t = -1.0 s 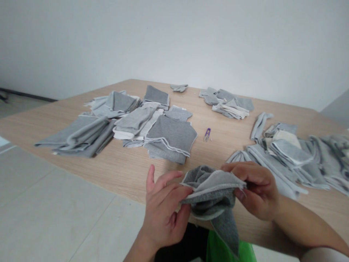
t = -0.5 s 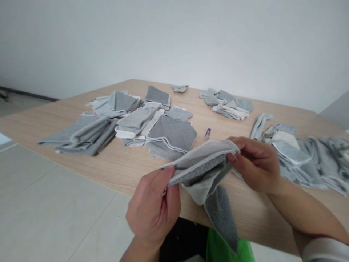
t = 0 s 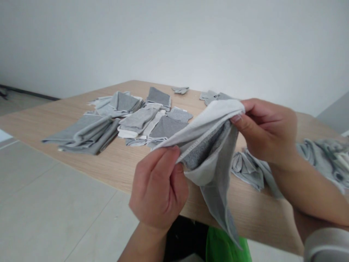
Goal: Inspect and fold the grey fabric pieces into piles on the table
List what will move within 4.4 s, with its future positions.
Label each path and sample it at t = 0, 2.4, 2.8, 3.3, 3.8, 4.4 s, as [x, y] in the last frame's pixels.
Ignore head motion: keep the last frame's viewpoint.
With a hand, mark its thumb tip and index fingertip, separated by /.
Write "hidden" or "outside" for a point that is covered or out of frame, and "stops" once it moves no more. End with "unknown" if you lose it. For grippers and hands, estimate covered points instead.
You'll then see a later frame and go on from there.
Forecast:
grey fabric piece with white edging: [210, 149] [242, 133] [247, 111] [241, 103] [227, 135] [228, 101]
left hand: [174, 164]/[177, 148] [205, 96]/[178, 85] [192, 133]/[217, 140] [239, 172]/[231, 161] [208, 153]/[211, 156] [215, 174]/[214, 172]

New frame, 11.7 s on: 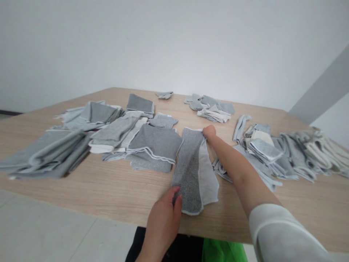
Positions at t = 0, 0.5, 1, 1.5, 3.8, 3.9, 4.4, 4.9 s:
grey fabric piece with white edging: [194, 170] [191, 168] [192, 168] [196, 169] [198, 190] [198, 189] [199, 193] [197, 194]
left hand: [177, 196]/[178, 187] [194, 207]/[192, 193] [192, 194]/[192, 194] [210, 212]/[213, 204] [215, 247]/[218, 235] [222, 248]/[220, 227] [221, 261]/[219, 244] [204, 254]/[210, 244]
right hand: [201, 128]/[204, 126] [200, 163]/[194, 161] [208, 205]/[205, 201] [220, 213]/[218, 213] [212, 206]/[207, 201] [212, 205]/[207, 201] [212, 199]/[208, 195] [209, 213]/[203, 202]

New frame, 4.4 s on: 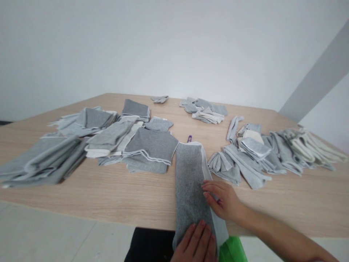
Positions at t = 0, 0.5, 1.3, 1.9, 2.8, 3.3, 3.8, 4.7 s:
grey fabric piece with white edging: [194, 191] [192, 192] [193, 195] [194, 196] [192, 198] [188, 198] [190, 205] [186, 219]
left hand: [214, 253]/[213, 238] [199, 247]/[204, 238] [184, 242]/[189, 232] [179, 196]/[173, 203] [180, 193]/[181, 202] [180, 203]/[179, 214] [177, 217]/[175, 228] [179, 241]/[183, 232]
right hand: [206, 196]/[202, 192] [203, 209]/[198, 200] [211, 228]/[206, 214] [205, 191]/[216, 204] [204, 204]/[207, 215] [193, 228]/[190, 223] [192, 232]/[195, 247] [196, 246]/[192, 253]

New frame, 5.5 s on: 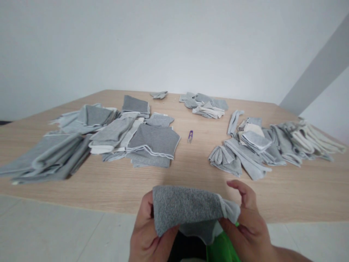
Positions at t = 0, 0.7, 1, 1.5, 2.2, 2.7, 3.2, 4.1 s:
grey fabric piece with white edging: [194, 208] [202, 234] [199, 211] [196, 183] [194, 180] [197, 181] [199, 178] [194, 171]
left hand: [180, 219]/[184, 214] [185, 223]/[179, 197] [183, 188]/[186, 188] [188, 162]/[188, 160] [183, 161]/[180, 154] [190, 170]/[189, 159] [206, 187]/[204, 172] [202, 198]/[198, 180]
right hand: [222, 216]/[217, 221] outside/[213, 252] [216, 193]/[209, 191] [201, 166]/[199, 156] [202, 166]/[204, 154] [205, 166]/[210, 159] [206, 160]/[203, 157] [192, 149]/[195, 148]

